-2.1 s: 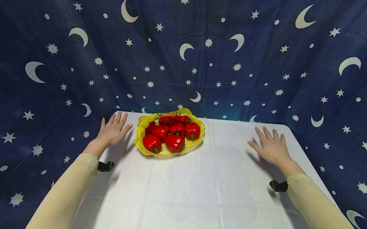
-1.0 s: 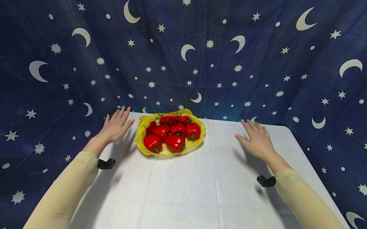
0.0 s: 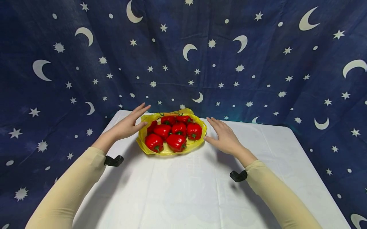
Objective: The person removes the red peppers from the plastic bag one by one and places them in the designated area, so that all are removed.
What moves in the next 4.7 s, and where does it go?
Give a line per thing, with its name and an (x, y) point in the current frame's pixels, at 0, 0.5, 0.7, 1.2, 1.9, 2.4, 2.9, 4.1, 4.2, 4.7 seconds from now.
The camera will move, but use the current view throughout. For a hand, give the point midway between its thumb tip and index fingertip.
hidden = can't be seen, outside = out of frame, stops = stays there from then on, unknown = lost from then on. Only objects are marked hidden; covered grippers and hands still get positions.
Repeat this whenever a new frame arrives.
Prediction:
left hand: (149, 115) (151, 122) (151, 122) (153, 121) (153, 122) stops
right hand: (207, 128) (190, 133) (183, 137) (178, 141) (177, 143) (177, 144) (177, 143) (177, 144) (178, 144) (181, 143)

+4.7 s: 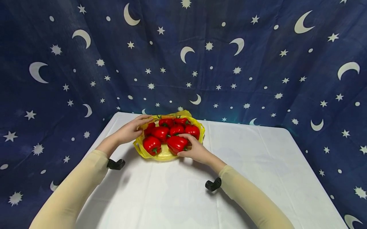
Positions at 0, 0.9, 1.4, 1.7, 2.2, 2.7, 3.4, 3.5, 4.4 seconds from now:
red bell pepper: (177, 144) (206, 132) (224, 127) (228, 126) (227, 125) (225, 125) (222, 126) stops
right hand: (179, 145) (208, 132) (227, 127) (230, 125) (229, 124) (227, 125) (224, 126) stops

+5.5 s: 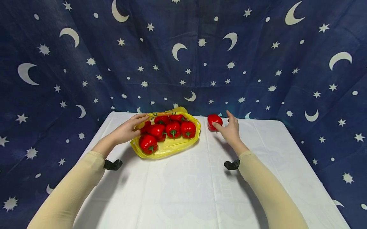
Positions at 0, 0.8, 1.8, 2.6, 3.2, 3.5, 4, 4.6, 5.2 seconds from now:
right hand: (222, 117) (195, 117) (161, 131) (150, 142) (148, 145) (149, 144) (155, 145) (151, 147) (152, 147)

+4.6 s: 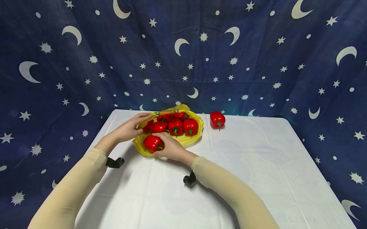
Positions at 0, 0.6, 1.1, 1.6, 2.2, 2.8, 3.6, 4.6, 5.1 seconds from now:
red bell pepper: (154, 144) (154, 144) (163, 140) (176, 133) (191, 124) (209, 119) (230, 112) (240, 115) (238, 119)
right hand: (153, 145) (154, 145) (163, 142) (175, 135) (192, 126) (210, 118) (232, 112) (242, 114) (240, 119)

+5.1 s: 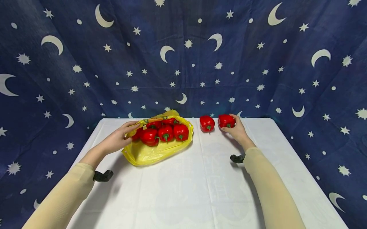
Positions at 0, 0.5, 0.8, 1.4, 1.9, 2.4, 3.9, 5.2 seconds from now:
right hand: (229, 121) (227, 121) (227, 122) (227, 122) (230, 123) (234, 118) (185, 132) (152, 135)

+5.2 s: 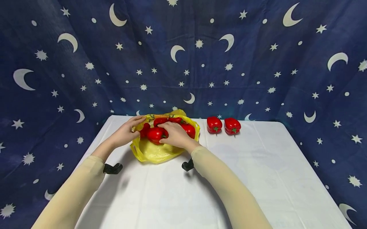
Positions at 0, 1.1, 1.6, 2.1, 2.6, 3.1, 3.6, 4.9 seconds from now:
red bell pepper: (156, 135) (150, 145) (150, 147) (150, 147) (150, 147) (151, 146) (158, 143) (194, 128)
right hand: (159, 134) (152, 147) (151, 146) (151, 146) (151, 148) (152, 148) (159, 144) (199, 128)

